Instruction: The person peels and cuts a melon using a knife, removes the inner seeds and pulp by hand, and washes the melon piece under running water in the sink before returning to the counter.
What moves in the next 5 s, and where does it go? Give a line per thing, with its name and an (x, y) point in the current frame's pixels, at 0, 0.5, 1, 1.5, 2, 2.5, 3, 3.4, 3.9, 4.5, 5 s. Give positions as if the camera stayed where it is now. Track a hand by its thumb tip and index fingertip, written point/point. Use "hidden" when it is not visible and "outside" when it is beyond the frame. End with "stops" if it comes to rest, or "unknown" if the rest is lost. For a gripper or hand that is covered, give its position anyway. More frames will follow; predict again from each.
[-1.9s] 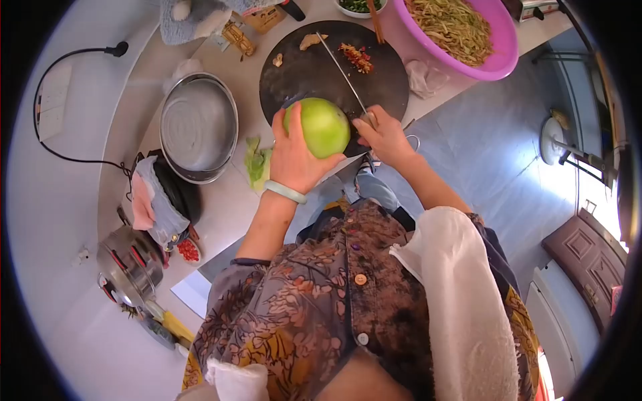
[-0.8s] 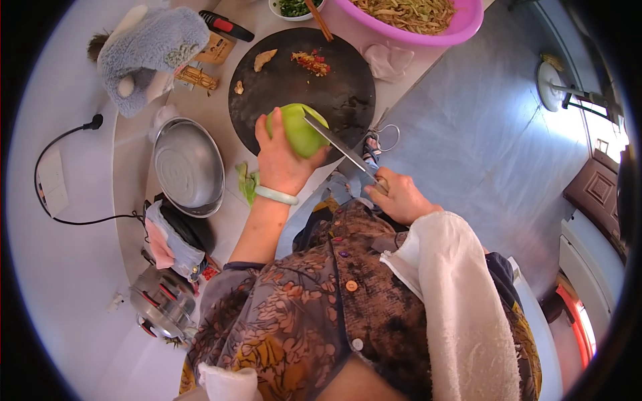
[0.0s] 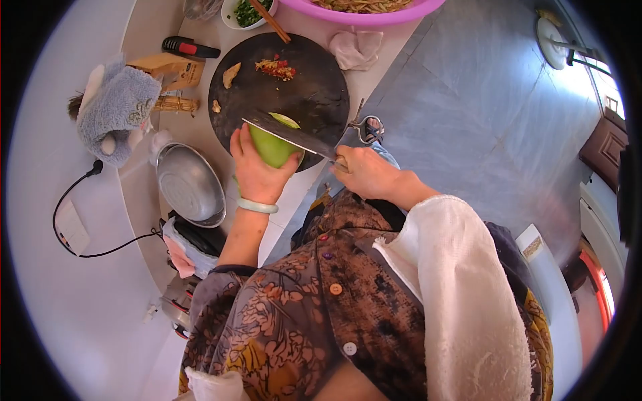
peeled green melon: (275, 139) (273, 140) (277, 142) (271, 152) (273, 156) stops
steel cleaver with wooden handle: (291, 134) (287, 126) (280, 114) (295, 132) (297, 167) (298, 164) (306, 171) (295, 146) (304, 160) (305, 153) (280, 139)
round green melon end slice: (284, 119) (283, 116) (287, 113) (299, 125) (302, 154) (302, 151) (311, 158) (298, 136) (307, 152) (310, 147) (289, 124)
left hand: (294, 156)/(244, 124) (291, 150)/(245, 119) (294, 157)/(250, 121) (294, 171)/(247, 135) (304, 180)/(256, 148) (303, 181)/(257, 150) (303, 182)/(256, 152) (304, 183)/(256, 155) (304, 183)/(254, 155) (305, 183)/(255, 156) (297, 179)/(250, 152)
right hand: (333, 169)/(344, 166) (327, 157)/(336, 156) (315, 157)/(323, 152) (333, 168)/(342, 166) (348, 190)/(353, 183) (350, 188)/(354, 179) (357, 191)/(363, 182) (338, 174)/(345, 169) (345, 190)/(357, 183) (349, 185)/(357, 180) (323, 162)/(334, 158)

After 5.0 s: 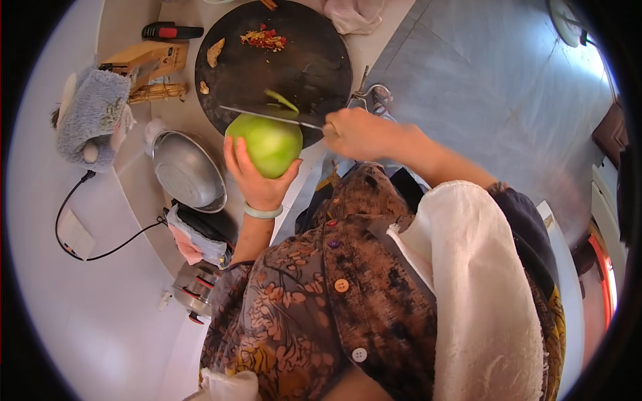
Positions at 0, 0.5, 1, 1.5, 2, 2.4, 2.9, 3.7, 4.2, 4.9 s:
peeled green melon: (264, 143) (260, 142) (263, 141) (262, 138) (258, 137) (254, 139) (249, 136) (252, 134) (249, 139) (246, 139)
steel cleaver with wooden handle: (274, 118) (312, 133) (324, 151) (315, 147) (309, 135) (318, 148) (315, 135) (314, 133) (299, 139) (289, 135)
round green melon end slice: (283, 100) (304, 90) stops
left hand: (296, 161)/(239, 137) (291, 156)/(232, 136) (289, 155)/(234, 136) (292, 152)/(232, 133) (292, 146)/(232, 130) (287, 151)/(226, 133) (282, 149)/(224, 130) (283, 147)/(224, 127) (281, 154)/(224, 137) (285, 154)/(224, 136)
right hand: (325, 141)/(337, 135) (360, 171)/(370, 162) (369, 184)/(380, 178) (363, 182)/(375, 174) (350, 175)/(363, 168) (366, 183)/(381, 175) (368, 164)/(379, 155) (354, 171)/(367, 162) (338, 176)/(353, 168) (333, 174)/(348, 165)

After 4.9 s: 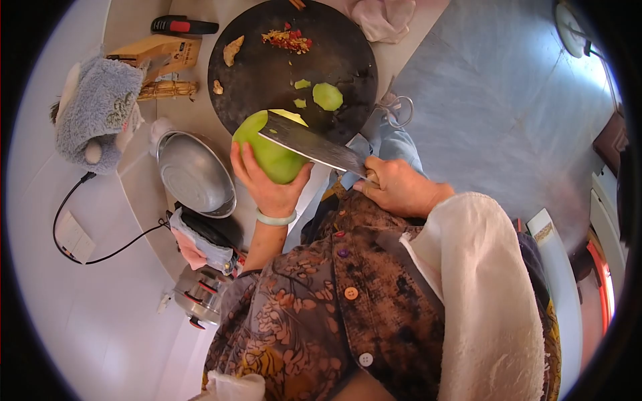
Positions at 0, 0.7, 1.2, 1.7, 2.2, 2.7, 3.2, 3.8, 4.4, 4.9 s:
peeled green melon: (271, 146) (274, 148) (282, 151) (259, 141) (245, 130) (250, 132) stops
steel cleaver with wooden handle: (313, 143) (312, 116) (347, 127) (324, 136) (305, 132) (304, 161) (351, 128) (378, 106) (336, 107) (347, 156)
round green melon end slice: (327, 96) (327, 96) (327, 96) (327, 96) (327, 96) (327, 96) (327, 96) (327, 96) (309, 100) (318, 152)
left hand: (306, 163)/(245, 142) (308, 168)/(248, 145) (310, 166)/(260, 152) (265, 159)/(254, 144) (222, 150)/(237, 128) (220, 152)/(246, 139) (267, 177)/(272, 170) (331, 118)/(285, 96) (321, 107)/(289, 86) (334, 156)/(303, 133)
right hand: (358, 186)/(373, 177) (345, 162)/(357, 159) (372, 177)/(382, 175) (357, 180)/(372, 177) (341, 180)/(355, 173) (346, 199)/(360, 187) (375, 187)/(391, 182) (396, 151)/(399, 165) (349, 153)/(360, 168) (365, 205)/(380, 218)

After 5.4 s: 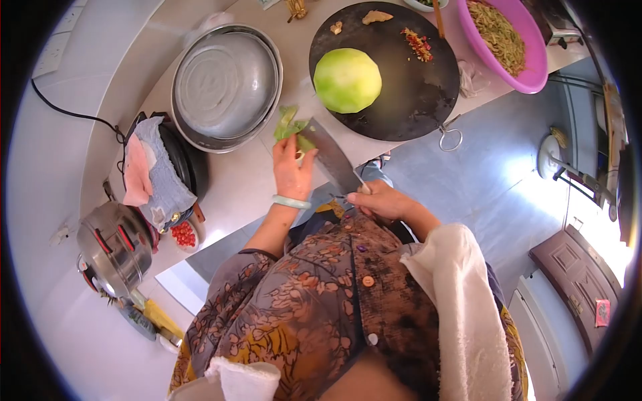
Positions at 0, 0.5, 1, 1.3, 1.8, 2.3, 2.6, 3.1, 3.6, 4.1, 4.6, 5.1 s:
peeled green melon: (347, 80) (347, 80) (347, 80) (346, 80) (381, 84) stops
steel cleaver with wooden handle: (332, 155) (336, 155) (363, 155) (392, 137) (445, 139) (415, 102) (417, 101) (417, 104) (414, 101) (403, 97) (406, 113) (404, 100)
round green melon end slice: (304, 143) (294, 135) stops
left hand: (313, 151)/(293, 134) (296, 146)/(285, 131) (298, 160)/(298, 142) (341, 120)/(307, 74) (390, 112)/(363, 58) (326, 130)/(322, 121) (292, 149)/(292, 144) (291, 163)/(289, 149) (303, 163)/(298, 138) (347, 96)/(351, 62) (394, 91)/(399, 89) (393, 85)/(407, 78)
right hand: (349, 197)/(368, 209) (355, 203)/(370, 214) (380, 209)/(389, 208) (400, 197)/(409, 198) (437, 195)/(440, 198) (424, 164)/(432, 161) (419, 161)/(425, 165) (421, 162)/(414, 175) (412, 169)/(418, 175) (416, 153)/(421, 159) (413, 150)/(419, 159) (412, 136)/(418, 151)

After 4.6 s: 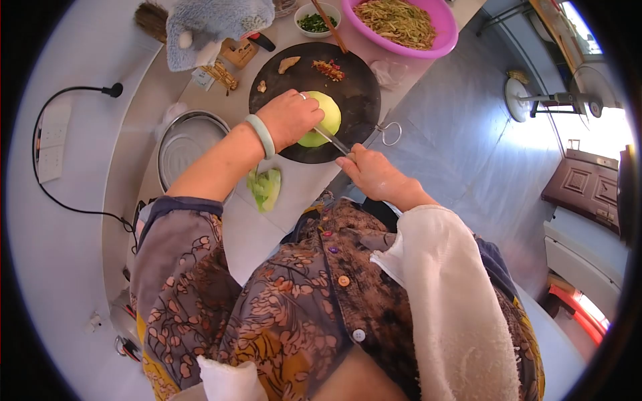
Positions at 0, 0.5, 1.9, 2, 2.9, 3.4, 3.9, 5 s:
steel cleaver with wooden handle: (324, 134) (322, 122) (312, 113) (313, 114) (335, 101) (365, 100) (327, 113) (298, 176)
peeled melon half: hidden hidden (304, 127) (305, 128) (282, 158) (283, 124) stops
left hand: (308, 122)/(310, 120) (309, 117)/(316, 107) (312, 115)/(279, 114) (309, 120)/(279, 117) (273, 165)/(273, 151) (275, 133)/(270, 126) (277, 163)/(261, 145) (271, 201)/(267, 193)
right hand: (341, 160)/(355, 164) (337, 150)/(353, 158) (338, 133)/(351, 139) (339, 133)/(351, 139) (364, 138)/(368, 157) (395, 131)/(382, 154) (372, 137)/(362, 167) (341, 200)/(351, 208)

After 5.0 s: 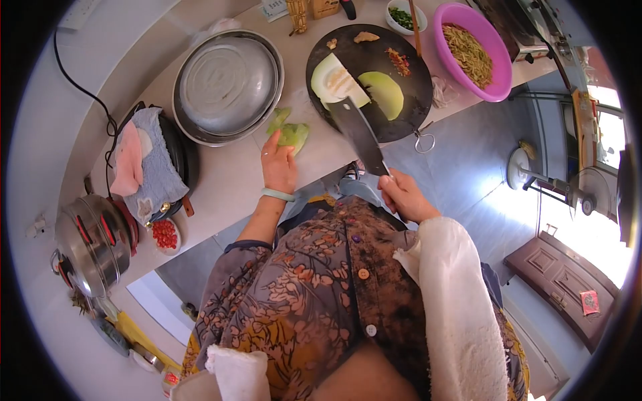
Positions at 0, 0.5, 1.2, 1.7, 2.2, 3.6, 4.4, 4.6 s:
steel cleaver with wooden handle: (357, 135) (430, 106) (424, 98) stops
left hand: (291, 154)/(290, 144) (342, 104)/(334, 81) (352, 100)/(332, 69) (351, 102)/(334, 72) (352, 105)/(337, 75) (347, 109)/(334, 85) (342, 88)/(313, 84) (339, 86)/(324, 90)
right hand: (380, 177)/(381, 190) (421, 141)/(427, 142) (396, 126)/(412, 127) (356, 114)/(367, 98) (352, 105)/(354, 90) (343, 119)/(346, 100) (337, 127)/(345, 103) (335, 124)/(342, 101)

